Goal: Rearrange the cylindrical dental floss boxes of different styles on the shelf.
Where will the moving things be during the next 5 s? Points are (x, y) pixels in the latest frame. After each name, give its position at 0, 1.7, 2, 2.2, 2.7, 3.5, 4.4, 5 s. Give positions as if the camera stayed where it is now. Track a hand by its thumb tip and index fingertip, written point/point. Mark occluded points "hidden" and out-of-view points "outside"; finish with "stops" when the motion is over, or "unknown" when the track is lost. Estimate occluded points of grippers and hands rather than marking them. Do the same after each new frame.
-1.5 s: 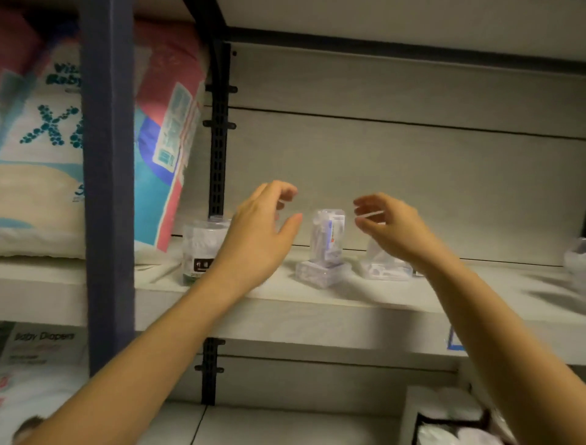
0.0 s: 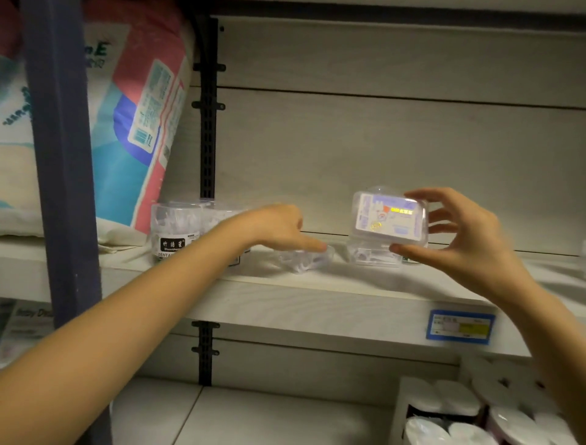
rectangular floss box with blue label: (390, 217) outside outside outside outside outside outside outside
rectangular floss box with blue label: (303, 257) hidden (528, 281) outside outside outside outside outside
right hand: (399, 250)/(404, 193) outside outside outside outside outside outside outside

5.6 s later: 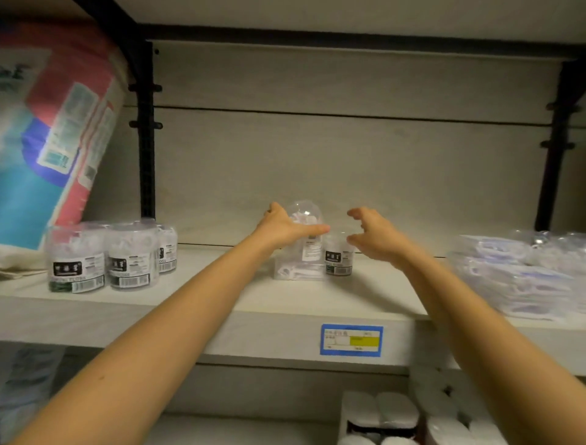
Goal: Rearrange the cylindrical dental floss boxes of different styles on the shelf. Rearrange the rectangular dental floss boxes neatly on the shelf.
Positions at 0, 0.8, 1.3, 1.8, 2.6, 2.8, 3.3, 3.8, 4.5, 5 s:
round floss jar with white kitty label: (305, 231) (313, 242) (526, 251) outside outside stops
round floss jar with black label: (339, 254) (339, 254) (339, 254) (339, 254) (339, 254) (339, 254) (339, 254) (339, 254) (353, 228) (281, 274)
left hand: (329, 224)/(277, 206) (311, 241)/(329, 216) (519, 240)/(520, 217) outside (582, 239)/outside outside (405, 244)/(413, 247) (284, 235)/(290, 238) (327, 288)/(320, 189) (267, 310)/(273, 209)
right hand: (351, 236)/(348, 211) (336, 304)/(338, 178) (552, 213)/(489, 199) outside outside outside (561, 283)/(559, 278) (336, 233)/(346, 210) (360, 216)/(339, 194) (289, 260)/(272, 218)

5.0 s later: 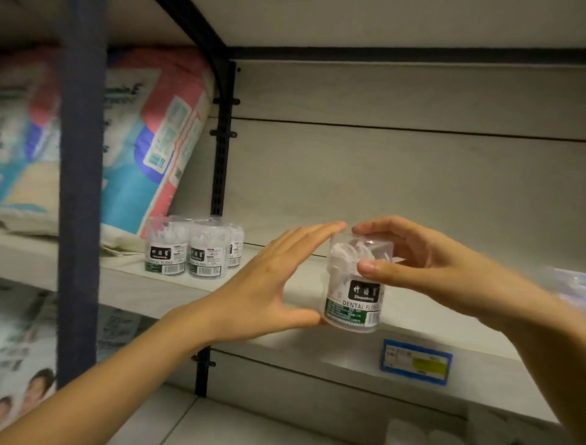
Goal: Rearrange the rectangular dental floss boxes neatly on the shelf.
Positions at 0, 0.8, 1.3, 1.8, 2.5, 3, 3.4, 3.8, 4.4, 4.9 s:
rectangular floss box with blue label: (355, 281) (355, 281) (355, 281) (355, 281) (362, 268) (394, 271) (407, 282) outside outside outside
round floss jar with black label: (357, 283) (194, 249) (202, 253) (205, 249) stops
left hand: (335, 316)/(351, 219) (166, 225)/(197, 208) (171, 225)/(204, 213) (290, 240)/(298, 244) (349, 269)/(350, 267) (366, 293)/(371, 235) (368, 308)/(372, 244) (515, 362)/(501, 275) outside outside
right hand: (371, 270)/(348, 227) (176, 234)/(207, 210) (190, 240)/(213, 216) (355, 266)/(346, 261) (375, 274)/(371, 268) (424, 245)/(394, 291) (416, 318)/(420, 249) (573, 367)/(576, 288) outside outside

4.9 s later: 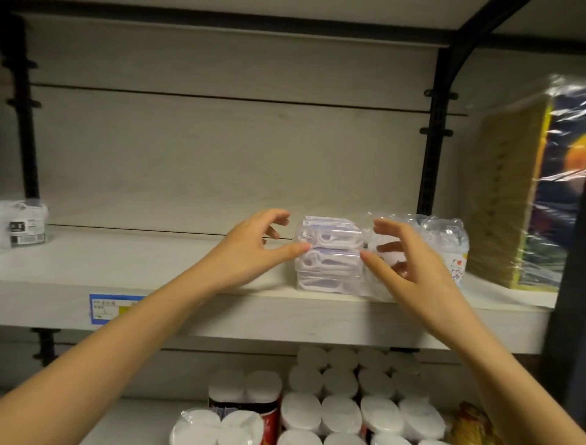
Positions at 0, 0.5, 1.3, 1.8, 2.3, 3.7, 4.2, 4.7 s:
round floss jar with white kitty label: (448, 250) (448, 250) (467, 221) (324, 169) (81, 188) (130, 224) stops
round floss jar with green cartoon label: (392, 254) (392, 254) (409, 221) (243, 178) (2, 188) (84, 223) (93, 227) (93, 227)
left hand: (308, 243)/(297, 214) (397, 224)/(390, 222) (437, 211)/(419, 181) (265, 153)/(279, 130) outside/(71, 144) (80, 210)/(97, 192) (52, 183)/(47, 188) (317, 250)/(307, 265)
right hand: (362, 251)/(369, 220) (466, 246)/(466, 235) (443, 206)/(452, 174) (288, 145)/(311, 110) (40, 162)/(108, 133) (120, 214)/(137, 194) (101, 221)/(98, 218) (372, 273)/(395, 285)

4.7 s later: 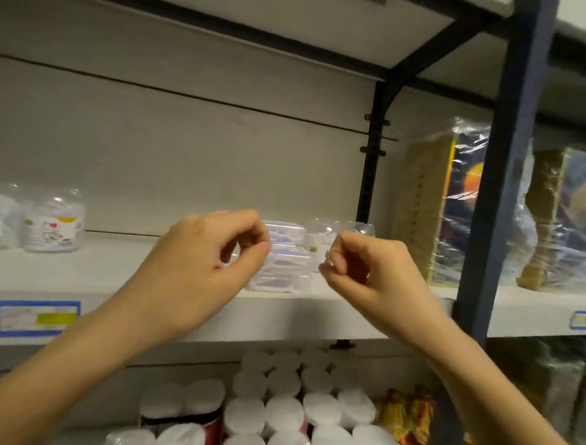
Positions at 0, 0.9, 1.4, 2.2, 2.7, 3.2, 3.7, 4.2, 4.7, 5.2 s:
round floss jar with white kitty label: (355, 247) (361, 248) (399, 199) (76, 171) outside outside outside stops
round floss jar with green cartoon label: (320, 240) (327, 247) (354, 195) outside outside outside outside outside stops
left hand: (275, 247)/(265, 261) (343, 241)/(318, 226) (373, 185)/(351, 174) (4, 136)/(44, 137) outside outside outside outside outside outside
right hand: (322, 270)/(342, 280) (352, 248)/(348, 225) (382, 194)/(377, 182) (63, 145)/(120, 115) outside/(11, 171) outside (26, 216)/(35, 184) (8, 201)/(25, 158) outside outside

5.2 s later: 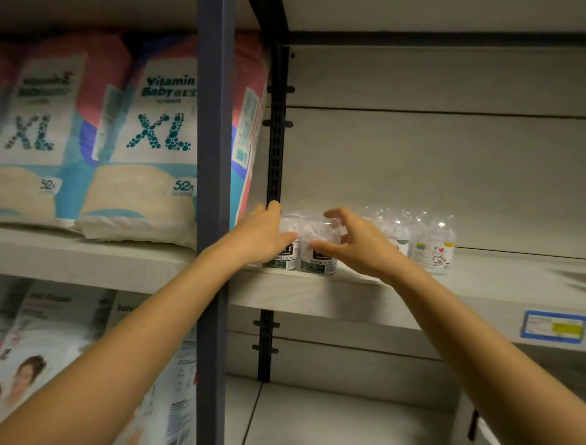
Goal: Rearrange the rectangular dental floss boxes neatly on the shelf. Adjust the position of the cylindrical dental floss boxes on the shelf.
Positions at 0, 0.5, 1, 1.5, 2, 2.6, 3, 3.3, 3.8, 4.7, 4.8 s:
round floss jar with black label: (320, 248) (366, 224) (568, 237) (554, 268) (540, 266) (508, 254) (509, 255) (510, 255) (510, 255) hidden hidden
round floss jar with black label: (283, 244) (311, 212) (506, 225) (516, 267) (506, 263) (485, 252) (478, 252) (472, 252) (472, 252) hidden hidden
round floss jar with black label: hidden hidden hidden (315, 239) (315, 239) (315, 239) (315, 239) (315, 239) (315, 239) (382, 257) (406, 254)
round floss jar with black label: hidden (281, 235) (281, 235) (281, 235) (281, 235) (281, 235) (281, 235) (281, 235) (282, 238) (322, 254) (345, 252)
left hand: (298, 230)/(282, 210) (338, 192)/(324, 180) (538, 205)/(493, 176) (536, 255)/(505, 226) (502, 247)/(497, 226) (485, 233)/(477, 211) (381, 231)/(382, 234) (290, 222)/(290, 211) (293, 217)/(275, 205) (348, 229)/(332, 224) (376, 231)/(351, 214)
right hand: (307, 241)/(320, 210) (372, 211)/(361, 182) outside/(554, 185) (558, 261)/(543, 230) (550, 253)/(529, 234) (516, 236)/(502, 217) (472, 275)/(474, 269) (349, 231)/(346, 227) (305, 229)/(317, 209) (403, 250)/(368, 209) (429, 248)/(393, 203)

